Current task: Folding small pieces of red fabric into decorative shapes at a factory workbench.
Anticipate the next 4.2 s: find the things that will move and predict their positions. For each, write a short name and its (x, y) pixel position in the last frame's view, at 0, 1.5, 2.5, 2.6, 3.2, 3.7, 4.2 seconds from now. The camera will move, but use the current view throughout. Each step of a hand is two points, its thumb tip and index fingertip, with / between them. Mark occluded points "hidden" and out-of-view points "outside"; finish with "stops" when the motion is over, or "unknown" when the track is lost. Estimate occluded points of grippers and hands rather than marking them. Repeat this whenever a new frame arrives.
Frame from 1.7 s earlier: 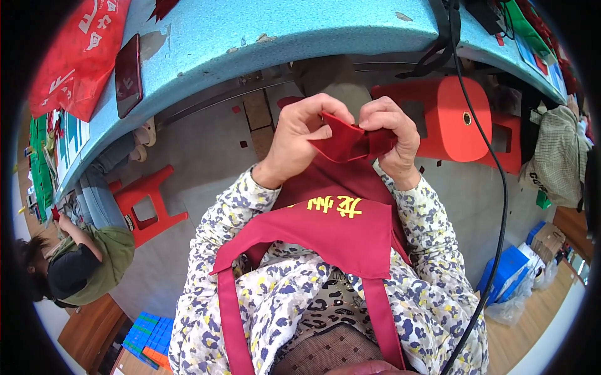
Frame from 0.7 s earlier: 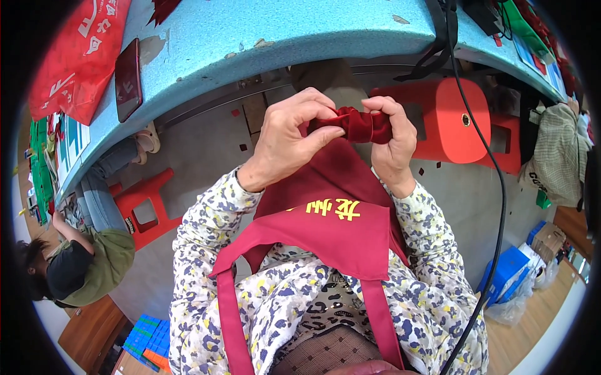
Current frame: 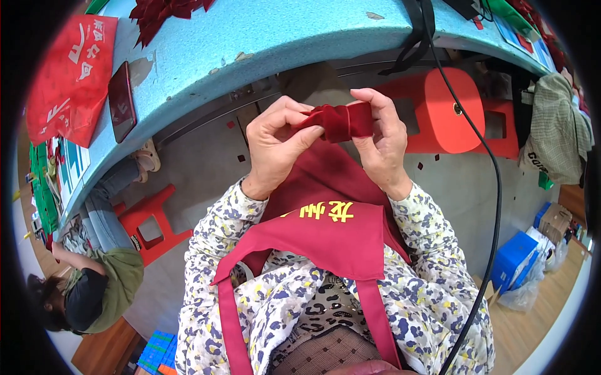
dark red velvet ribbon bow: (338, 122) (308, 109) (276, 121) (275, 122) (267, 127) (253, 136) (255, 142)
left hand: (323, 132)/(316, 130) (289, 120)/(291, 117) (260, 127)/(263, 122) (257, 127)/(261, 121) (250, 130)/(254, 125) (241, 147)/(239, 143) (240, 152)/(237, 146)
right hand: (351, 124)/(357, 93) (333, 101)/(328, 110) (306, 112)/(306, 113) (304, 119)/(304, 117) (288, 129)/(291, 127) (284, 130)/(283, 119) (282, 139)/(275, 121)

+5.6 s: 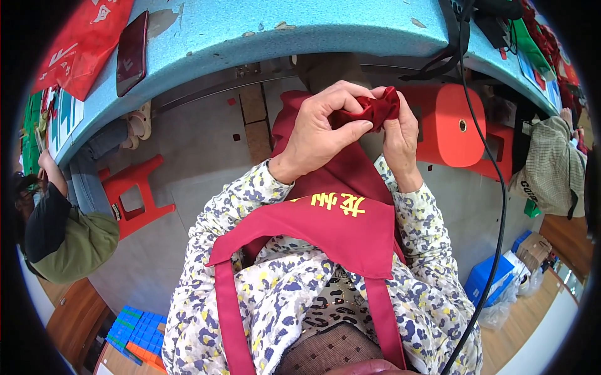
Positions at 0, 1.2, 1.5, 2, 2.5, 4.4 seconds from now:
dark red velvet ribbon bow: (372, 110) (403, 102) (409, 102) (412, 105) (415, 119) (443, 123)
left hand: (368, 126)/(361, 121) (383, 111)/(380, 102) (395, 111)/(391, 104) (401, 115)/(395, 108) (408, 120)/(403, 114) (436, 125)/(434, 119)
right hand: (385, 109)/(375, 92) (425, 102)/(430, 85) (422, 96)/(422, 81) (431, 102)/(434, 83) (427, 117)/(433, 97) (448, 124)/(458, 120)

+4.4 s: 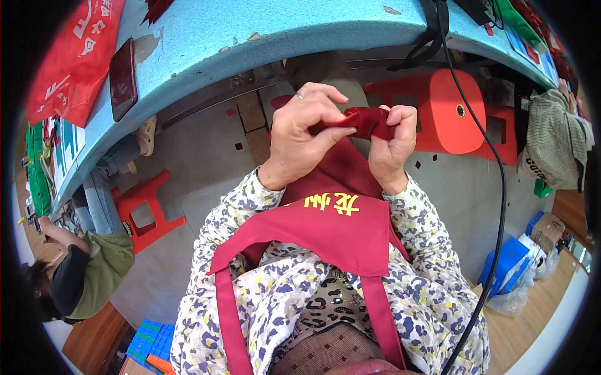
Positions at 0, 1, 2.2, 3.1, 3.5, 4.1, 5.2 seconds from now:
dark red velvet ribbon bow: (362, 123) (355, 127) (326, 117) (334, 106) (333, 108) (339, 108) (348, 114)
left hand: (350, 128)/(342, 122) (343, 120)/(340, 116) (305, 117)/(305, 99) (309, 99)/(310, 83) (312, 104)/(312, 85) (321, 113)/(317, 99) (328, 106)/(323, 101)
right hand: (376, 121)/(384, 115) (372, 122)/(386, 107) (351, 114)/(356, 87) (362, 101)/(367, 75) (359, 101)/(365, 77) (365, 97)/(370, 80) (373, 110)/(371, 90)

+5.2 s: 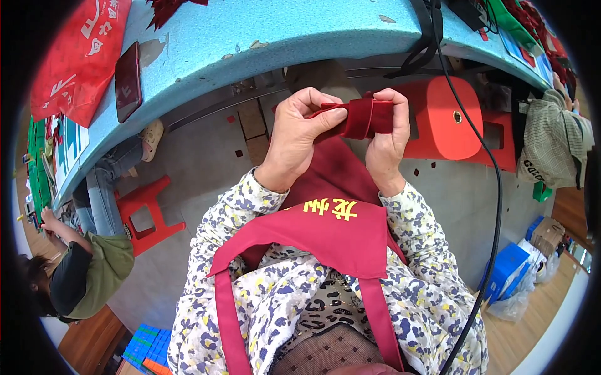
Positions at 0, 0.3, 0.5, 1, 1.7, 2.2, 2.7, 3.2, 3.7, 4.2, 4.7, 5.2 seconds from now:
dark red velvet ribbon bow: (357, 118) (354, 119) (344, 118) (331, 112) (305, 122) (283, 128) (234, 154) (219, 163) (225, 150) (227, 150) (229, 147) (231, 143)
left hand: (340, 110)/(336, 106) (339, 109)/(334, 105) (329, 107)/(324, 104) (307, 115)/(299, 111) (276, 128)/(282, 127) (258, 131)/(268, 130) (210, 156)/(214, 147) (203, 169)/(201, 165) (205, 159)/(211, 153) (206, 153)/(213, 151) (212, 151)/(220, 148) (207, 146)/(219, 138)
right hand: (377, 115)/(376, 97) (378, 114)/(374, 95) (370, 114)/(366, 94) (360, 114)/(354, 102) (330, 119)/(327, 112) (304, 125)/(301, 117) (256, 145)/(255, 131) (240, 152)/(237, 141) (245, 146)/(242, 135) (250, 144)/(247, 134) (250, 141)/(248, 133) (253, 139)/(252, 130)

